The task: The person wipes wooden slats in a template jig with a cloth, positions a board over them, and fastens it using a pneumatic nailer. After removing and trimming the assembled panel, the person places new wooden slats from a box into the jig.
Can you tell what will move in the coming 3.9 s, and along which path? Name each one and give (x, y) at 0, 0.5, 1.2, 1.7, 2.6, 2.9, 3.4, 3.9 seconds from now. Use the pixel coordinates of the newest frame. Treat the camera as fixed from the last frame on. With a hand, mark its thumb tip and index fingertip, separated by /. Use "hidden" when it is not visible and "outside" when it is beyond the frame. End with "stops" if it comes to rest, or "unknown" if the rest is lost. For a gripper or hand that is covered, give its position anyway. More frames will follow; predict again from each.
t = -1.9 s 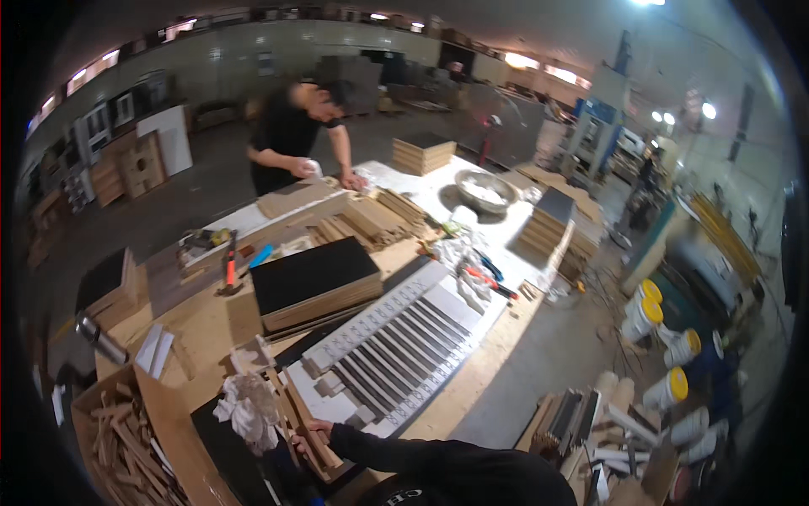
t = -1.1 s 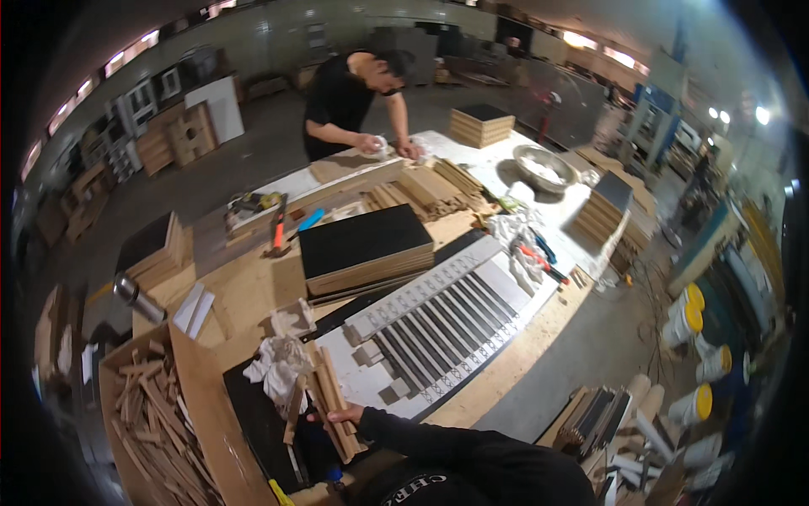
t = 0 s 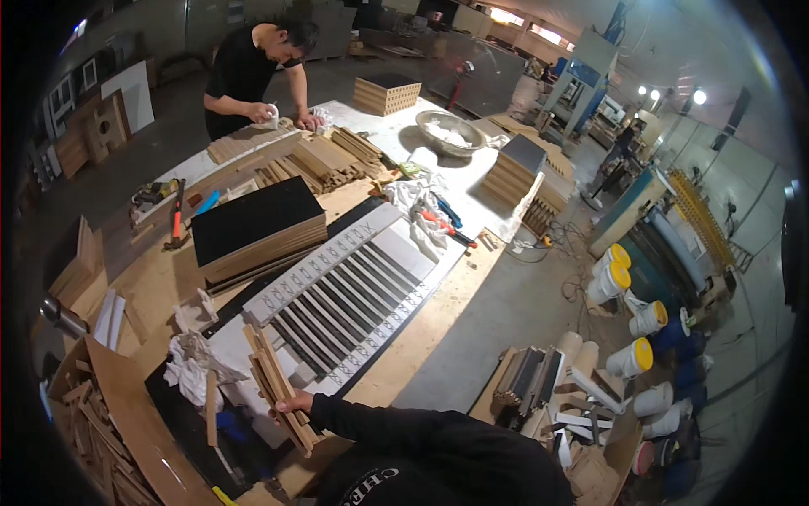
bundle of wooden slats: (279, 388) (362, 311) (404, 266) (398, 270) (403, 266) stops
wooden slat: hidden hidden hidden (323, 308) (306, 342) (300, 340) (306, 330) (308, 330)
left hand: (212, 429)/(191, 415) (178, 456)/(154, 450) (298, 331)/(262, 323) (335, 338)/(319, 330) (320, 369)/(306, 356) (315, 367)/(301, 354) (338, 345)/(321, 338) (336, 358)/(318, 347)
right hand: (279, 404)/(266, 401) (369, 324)/(347, 316) (412, 279)/(392, 276) (402, 280)/(392, 278) (410, 276)/(397, 276) stops

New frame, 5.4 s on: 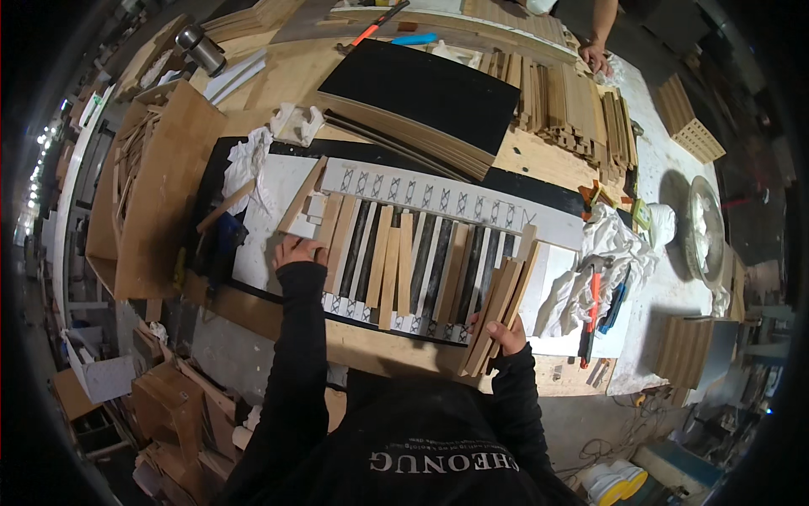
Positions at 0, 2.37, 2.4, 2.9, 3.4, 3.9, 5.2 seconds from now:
bundle of wooden slats: (501, 304) (503, 322) (503, 322) (505, 324) (504, 324) (508, 322) (513, 323)
wooden slat: (389, 278) (374, 268) (374, 270) (370, 269) (373, 247) stops
wooden slat: (404, 263) (404, 263) (404, 263) (404, 263) (404, 263) (384, 260) (387, 253)
wooden slat: (451, 273) (451, 273) (451, 273) (451, 273) (451, 273) (451, 273) (407, 267)
left hand: (321, 253)/(316, 245) (358, 311)/(353, 281) (358, 312)/(351, 281) (362, 307)/(367, 279) (370, 276)/(371, 254) (380, 293)/(374, 265) (403, 302)/(404, 269)
right hand: (494, 327)/(492, 303) (493, 347)/(488, 321) (493, 347)/(488, 321) (495, 348)/(490, 324) (494, 348)/(489, 313) (498, 347)/(490, 322) (503, 345)/(496, 320)

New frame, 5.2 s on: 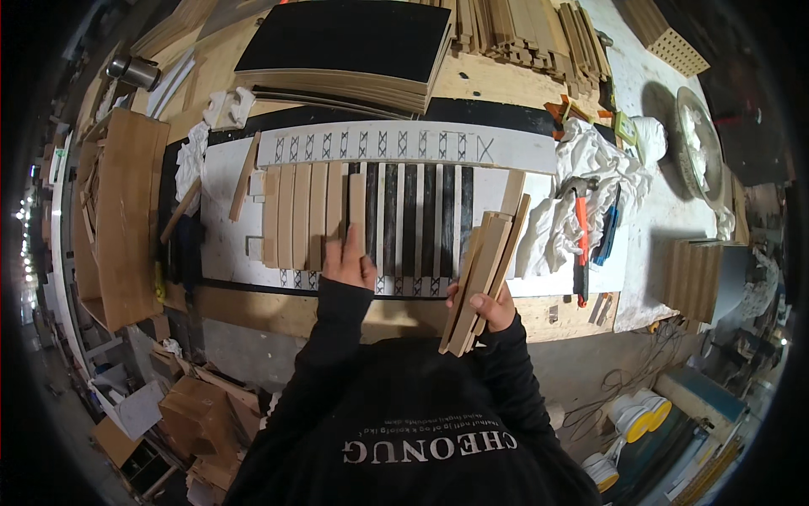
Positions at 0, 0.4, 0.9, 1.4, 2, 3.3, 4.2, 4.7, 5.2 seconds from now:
bundle of wooden slats: (483, 269) (481, 266) (472, 294) (487, 301) (567, 301) (494, 288) (544, 308) (513, 279) (505, 273)
wooden slat: (181, 210) (181, 210) (181, 210) (181, 210) (181, 210) (183, 233) (373, 251) (376, 227) (399, 234)
wooden slat: (244, 176) (244, 176) hidden hidden (389, 227) (391, 217) stops
left hand: (364, 263)/(356, 228) (352, 230)/(345, 214) (277, 164)/(277, 160) (339, 212)/(333, 205) (390, 262)/(380, 239) (192, 251)/(184, 237) (376, 299)/(350, 260) (382, 278)/(370, 235) (419, 279)/(416, 263)
right hand: (473, 297)/(465, 268) (473, 299)/(466, 263) (443, 317)/(449, 291) (459, 326)/(463, 299) (560, 327)/(549, 300) (477, 319)/(483, 274) (536, 335)/(528, 294) (508, 302)/(495, 274) (488, 284)/(481, 265)

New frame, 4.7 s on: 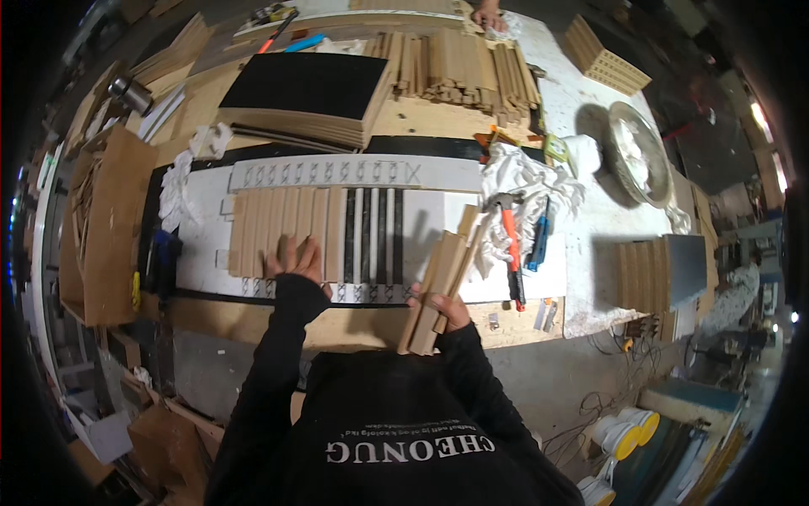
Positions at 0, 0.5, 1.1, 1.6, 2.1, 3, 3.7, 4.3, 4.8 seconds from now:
bundle of wooden slats: (441, 281) (436, 279) (445, 276) (431, 265) (437, 267) (433, 264) (441, 265) (449, 265) (464, 264)
wooden slat: hidden (366, 256) (347, 249) (350, 233) stops
wooden slat: hidden hidden hidden (407, 260) (366, 251) (366, 233) stops
wooden slat: hidden hidden hidden hidden hidden (383, 262) (379, 238) stops
left hand: (328, 287)/(318, 249) (359, 286)/(357, 274) (365, 291)/(355, 257) (391, 300)/(383, 281) (364, 284)/(354, 261) (387, 292)/(377, 275) (383, 288)/(377, 252) (387, 279)/(383, 261) (398, 294)/(402, 262)
right hand: (435, 299)/(426, 279) (419, 287)/(414, 274) (427, 292)/(425, 276) (410, 280)/(412, 267) (414, 283)/(416, 269) (409, 279)/(410, 273) (427, 278)/(422, 267) (423, 277)/(425, 264) (437, 281)/(440, 262)

